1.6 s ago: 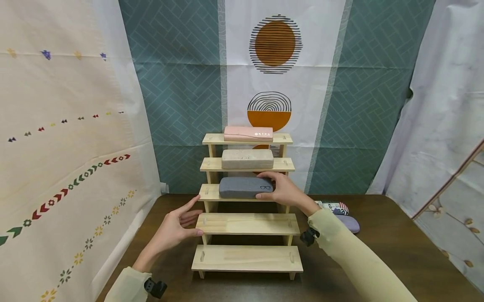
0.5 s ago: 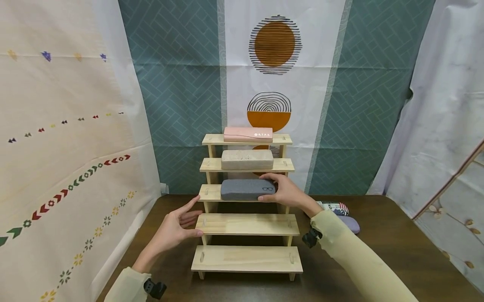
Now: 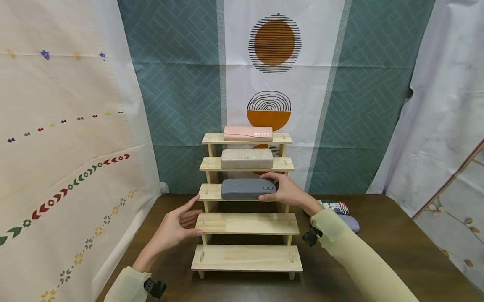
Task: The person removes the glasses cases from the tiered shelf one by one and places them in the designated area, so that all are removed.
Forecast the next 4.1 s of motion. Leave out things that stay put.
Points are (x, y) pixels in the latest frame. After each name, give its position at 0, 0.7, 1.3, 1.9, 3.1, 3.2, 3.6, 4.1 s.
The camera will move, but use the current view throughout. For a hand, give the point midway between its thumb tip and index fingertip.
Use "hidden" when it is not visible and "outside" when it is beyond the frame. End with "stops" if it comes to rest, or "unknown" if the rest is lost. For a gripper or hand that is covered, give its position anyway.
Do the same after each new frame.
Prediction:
dark gray glasses case: (248, 189) (247, 187) (245, 187) (249, 191) (283, 202) (287, 203) (302, 208) (322, 215)
right hand: (256, 188) (255, 186) (254, 185) (259, 189) (295, 201) (299, 201) (314, 208) (335, 215)

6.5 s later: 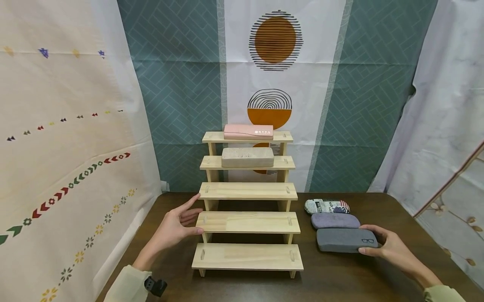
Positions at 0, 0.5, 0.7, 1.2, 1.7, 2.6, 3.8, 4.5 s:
dark gray glasses case: (347, 240) (347, 240) (347, 241) (347, 240) (347, 240) (345, 240) (345, 240) (337, 240)
right hand: (357, 237) (357, 239) (357, 241) (357, 240) (356, 240) (355, 241) (355, 239) (352, 223)

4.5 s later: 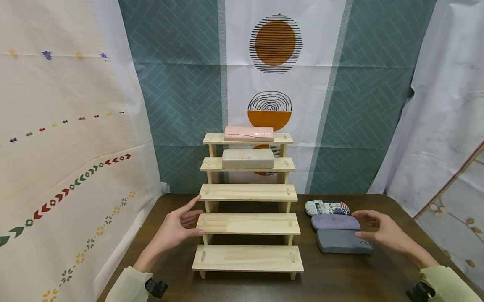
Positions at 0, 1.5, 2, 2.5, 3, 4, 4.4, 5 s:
beige glasses case: (248, 159) (249, 158) (252, 159) (252, 160) (252, 161) (254, 161) (255, 164) (262, 168)
right hand: (352, 224) (264, 159) (266, 159) (260, 160) (261, 162) (264, 160) (266, 163) (273, 169)

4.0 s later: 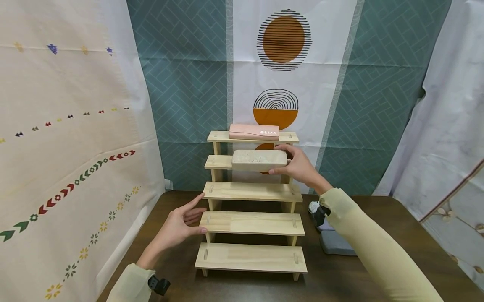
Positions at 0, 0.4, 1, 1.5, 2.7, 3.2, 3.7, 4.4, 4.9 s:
beige glasses case: (259, 160) (261, 163) (268, 168) (274, 178) (310, 208) (327, 218) (340, 230) (358, 249) (364, 262)
right hand: (270, 160) (271, 163) (279, 169) (286, 179) (323, 209) (340, 219) (352, 230) (371, 248) (377, 258)

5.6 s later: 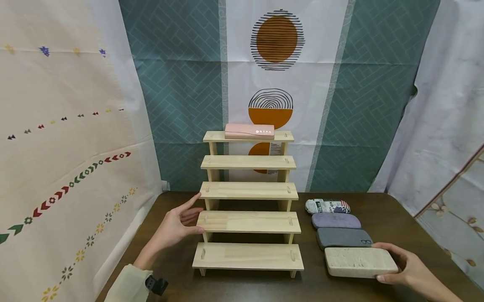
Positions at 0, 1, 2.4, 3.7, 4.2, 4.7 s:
beige glasses case: (361, 263) (361, 262) (360, 263) (360, 264) (348, 260) (348, 260)
right hand: (372, 258) (370, 259) (369, 263) (370, 263) (370, 249) (334, 201)

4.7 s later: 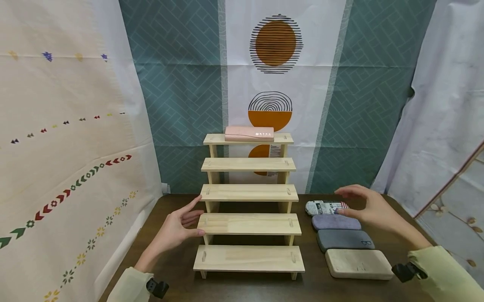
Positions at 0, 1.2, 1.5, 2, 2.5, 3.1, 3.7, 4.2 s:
right hand: (334, 202) (271, 136) (264, 133) stops

